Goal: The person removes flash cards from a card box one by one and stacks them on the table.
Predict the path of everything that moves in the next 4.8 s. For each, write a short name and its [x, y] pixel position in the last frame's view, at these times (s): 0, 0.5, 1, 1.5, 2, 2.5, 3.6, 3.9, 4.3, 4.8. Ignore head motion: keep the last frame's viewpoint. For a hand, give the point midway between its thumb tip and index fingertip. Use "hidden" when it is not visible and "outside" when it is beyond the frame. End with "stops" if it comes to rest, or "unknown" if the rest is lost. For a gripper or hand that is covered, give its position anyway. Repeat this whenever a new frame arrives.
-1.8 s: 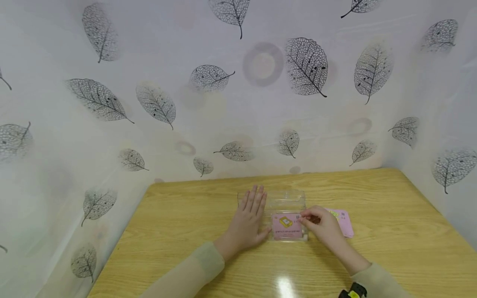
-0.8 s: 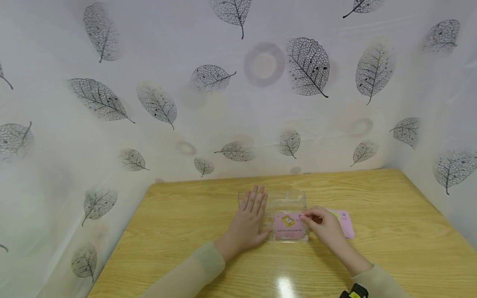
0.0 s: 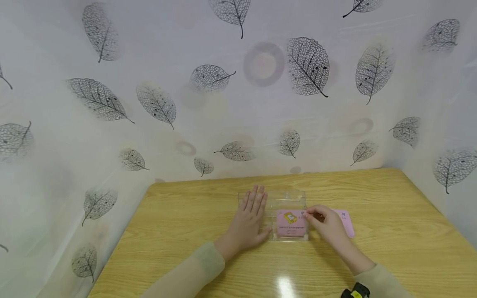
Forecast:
pink pencil sharpener flash card: [291, 223] [295, 217] [300, 213] [305, 211] [309, 210] [313, 209] [321, 209] [323, 210] [325, 211] [328, 213]
right hand: [305, 214] [309, 210] [315, 206] [319, 205] [323, 203] [327, 203] [335, 201] [337, 201] [339, 202] [341, 204]

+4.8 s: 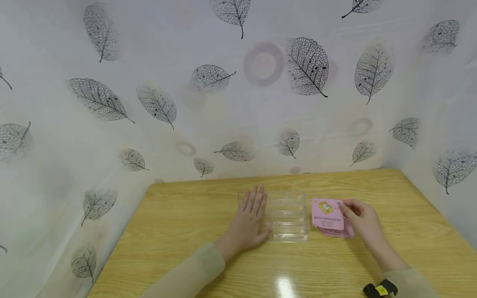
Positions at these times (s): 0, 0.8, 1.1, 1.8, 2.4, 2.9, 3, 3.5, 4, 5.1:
pink pencil sharpener flash card: [328, 214] [332, 216] [333, 216] [334, 218] [335, 219] stops

